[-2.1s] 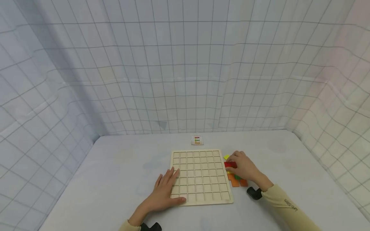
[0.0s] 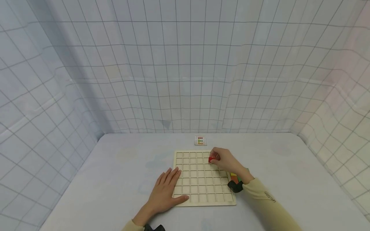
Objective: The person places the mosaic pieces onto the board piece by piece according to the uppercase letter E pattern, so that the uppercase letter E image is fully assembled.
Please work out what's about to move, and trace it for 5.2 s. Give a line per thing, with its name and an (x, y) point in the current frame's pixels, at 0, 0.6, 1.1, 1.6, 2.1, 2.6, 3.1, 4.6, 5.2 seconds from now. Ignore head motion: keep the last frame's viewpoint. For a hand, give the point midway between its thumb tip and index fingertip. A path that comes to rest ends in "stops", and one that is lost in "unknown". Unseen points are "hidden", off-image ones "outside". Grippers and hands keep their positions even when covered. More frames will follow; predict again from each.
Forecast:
red square tile: (211, 159) (194, 160) stops
red square tile: (237, 166) (237, 166) (237, 166) (237, 166) (237, 166) (237, 166) (237, 166) (238, 164) (221, 165)
right hand: (204, 160) (188, 159) (188, 159) (188, 161) (197, 163) (225, 164) (229, 166) (231, 165) (214, 166)

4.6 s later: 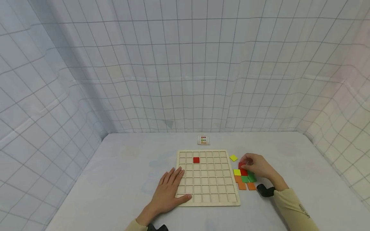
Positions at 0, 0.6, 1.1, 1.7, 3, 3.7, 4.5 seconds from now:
red square tile: (242, 164) (225, 165) (207, 161) (204, 159) stops
right hand: (235, 165) (218, 166) (202, 159) (198, 158) (200, 162) (231, 161) (237, 174)

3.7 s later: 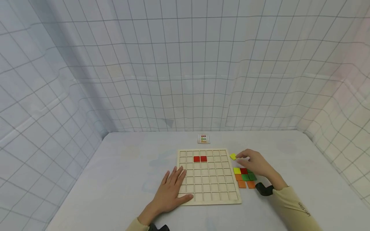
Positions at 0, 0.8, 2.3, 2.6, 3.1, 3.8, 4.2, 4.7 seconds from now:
red square tile: (244, 171) (244, 171) (221, 161) (214, 159) (211, 158) stops
right hand: (231, 160) (237, 172) (214, 162) (208, 159) (207, 157) (207, 159) (210, 157) (224, 156)

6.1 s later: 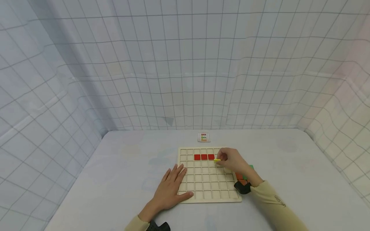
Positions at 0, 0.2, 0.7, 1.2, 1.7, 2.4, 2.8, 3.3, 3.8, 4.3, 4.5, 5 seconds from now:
yellow square tile: (217, 160) (209, 163) (198, 163) stops
green square tile: (246, 176) (246, 176) (246, 176) (246, 176) (246, 176) (246, 176) (246, 176) (246, 175) (245, 167) (244, 162) (244, 162) (220, 159)
right hand: (211, 162) (204, 163) (193, 162) (192, 161) (192, 163) (201, 168) (224, 164) (239, 175) (237, 168) (237, 164) (236, 163) (214, 161)

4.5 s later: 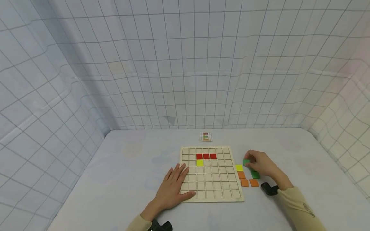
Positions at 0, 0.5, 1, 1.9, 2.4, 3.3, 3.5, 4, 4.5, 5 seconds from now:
green square tile: (246, 162) (222, 159) (201, 168) stops
right hand: (239, 163) (216, 161) (197, 167) (196, 170) (203, 176) (247, 166) (249, 167) (243, 165) stops

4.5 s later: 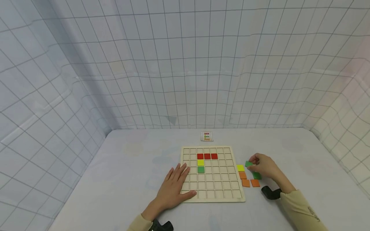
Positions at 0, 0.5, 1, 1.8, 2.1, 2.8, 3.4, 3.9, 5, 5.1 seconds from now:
green square tile: (249, 164) (249, 164) (234, 162) (208, 169) stops
green square tile: (257, 176) (257, 176) (257, 176) (257, 176) (257, 176) (257, 176) (257, 175) (256, 174) (253, 169) (250, 167)
right hand: (243, 166) (242, 165) (228, 163) (204, 167) (204, 168) (208, 170) (242, 170) (249, 175) (244, 169) (243, 168)

